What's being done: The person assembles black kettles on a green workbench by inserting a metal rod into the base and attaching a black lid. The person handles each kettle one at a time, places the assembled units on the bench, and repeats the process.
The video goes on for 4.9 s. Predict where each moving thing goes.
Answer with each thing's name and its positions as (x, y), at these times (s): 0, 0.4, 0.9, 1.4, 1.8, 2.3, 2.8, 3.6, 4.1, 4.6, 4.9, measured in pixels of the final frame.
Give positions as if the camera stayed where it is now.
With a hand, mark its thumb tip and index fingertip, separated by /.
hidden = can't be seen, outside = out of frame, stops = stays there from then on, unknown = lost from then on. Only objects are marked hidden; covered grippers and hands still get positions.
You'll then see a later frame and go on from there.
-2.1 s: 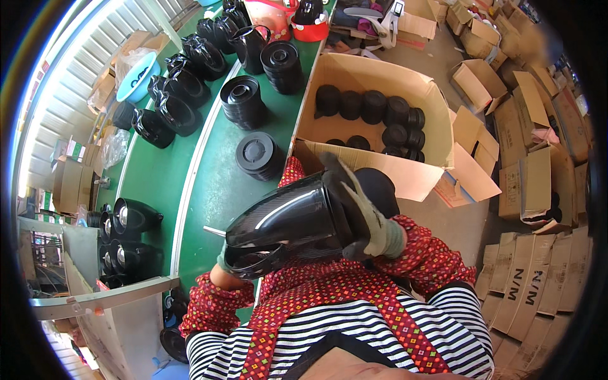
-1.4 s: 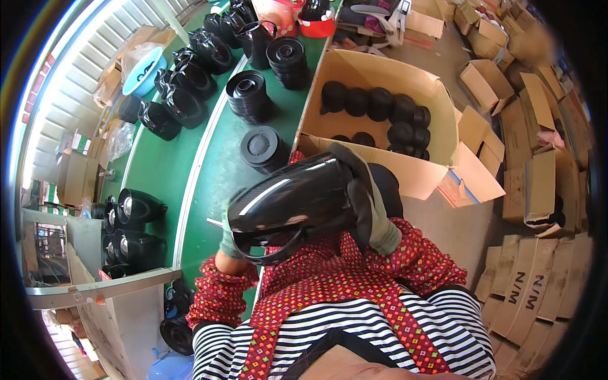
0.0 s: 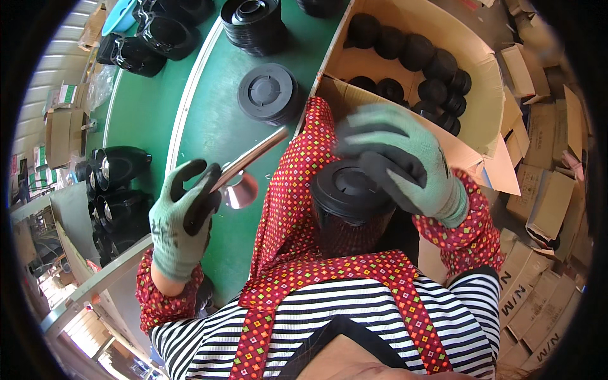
black kettle: (351, 211) (369, 210) (356, 173) (360, 181) (367, 172) (355, 185) (370, 169) (375, 191) (378, 172) (358, 208) (342, 215)
metal T-handle wrench: (241, 171) (369, 186) (360, 160) (363, 166) (352, 159) (358, 167) (354, 169) (354, 162) (353, 159) (317, 125) (235, 182)
left hand: (210, 199)/(215, 164) (359, 227)/(395, 143) (432, 193)/(426, 163) (427, 226)/(443, 182) (396, 255)/(409, 227) (431, 206)/(439, 162) (395, 282)/(409, 246) (360, 181)/(332, 122) (325, 184)/(351, 130) (286, 136)/(292, 114) (232, 198)/(221, 184)
right hand: (365, 178)/(346, 145) (341, 129)/(333, 111) (336, 166)/(314, 154) (339, 168)/(319, 151) (330, 158)/(313, 147) (325, 167)/(306, 157) (339, 167)/(335, 145) (337, 168)/(330, 132) (352, 183)/(370, 140) (364, 204)/(373, 137) (359, 204)/(361, 163)

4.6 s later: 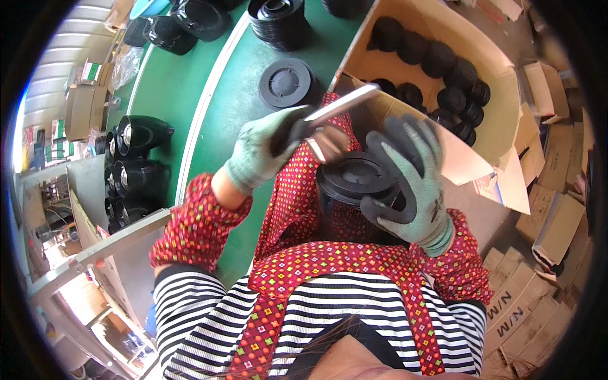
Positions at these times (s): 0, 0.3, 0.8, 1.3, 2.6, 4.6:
black kettle: (353, 199) (340, 206) (173, 112) (169, 55) (179, 46) (179, 46)
black kettle: (144, 134) (144, 134) (144, 134) (144, 134) (273, 184) (305, 183)
metal T-handle wrench: (328, 122) (250, 168) (239, 179) stops
round black base lid: (286, 83) (286, 83) (286, 83) (287, 86) (347, 184) (376, 176)
left hand: (298, 128)/(306, 109) (245, 183)/(235, 169) (187, 154)/(194, 135) (186, 57)/(169, 70) (237, 231)/(234, 158) (288, 195)/(266, 156)
right hand: (363, 199)/(375, 136) (358, 198)/(364, 159) (291, 62)/(274, 57) (310, 99)/(299, 91) (315, 205)/(302, 181) (367, 251)/(373, 130)

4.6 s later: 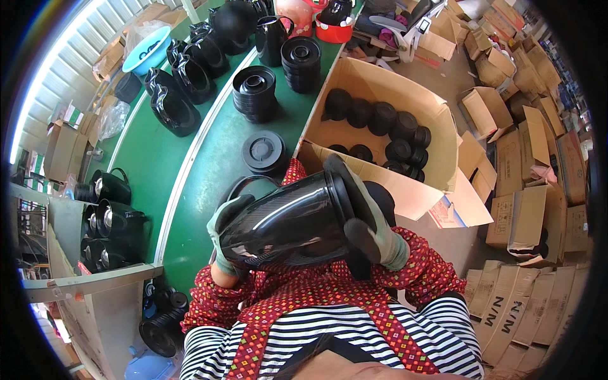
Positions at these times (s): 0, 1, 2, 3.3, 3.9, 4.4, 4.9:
black kettle: (285, 221) (298, 223) (312, 217) (331, 236) (300, 235) (288, 232) (319, 232)
round black base lid: (342, 198) (365, 220) (369, 216) hidden hidden hidden hidden
left hand: (272, 233)/(252, 201) (260, 227)/(250, 192) (275, 226)/(273, 191) (310, 278)/(295, 195) (293, 273)/(298, 237) (292, 269)/(293, 240) (317, 277)/(283, 232)
right hand: (346, 235)/(335, 162) (380, 201)/(338, 170) (354, 208)/(344, 176) (336, 226)/(330, 193) (345, 221)/(339, 182) (315, 254)/(293, 241) (363, 194)/(355, 188)

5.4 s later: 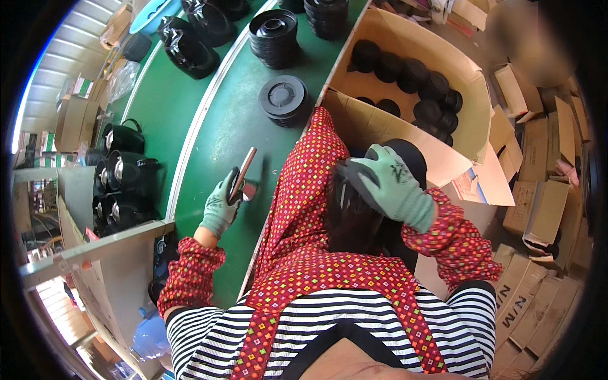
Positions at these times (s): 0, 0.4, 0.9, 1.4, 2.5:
black kettle: (356, 209) (355, 167) (373, 186) (342, 174) (393, 193)
metal T-handle wrench: (244, 178) (313, 121) (381, 112) (374, 100) hidden
round black base lid: (359, 179) (355, 152) (379, 180) (335, 169) hidden
left hand: (241, 197)/(232, 166) (283, 160)/(296, 106) (362, 160)/(379, 166) (401, 203)/(426, 153) (385, 165)/(379, 95)
right hand: (351, 177)/(354, 163) (343, 131)/(325, 97) (360, 130)/(356, 120) (355, 137)/(347, 127) (348, 152)/(344, 130)

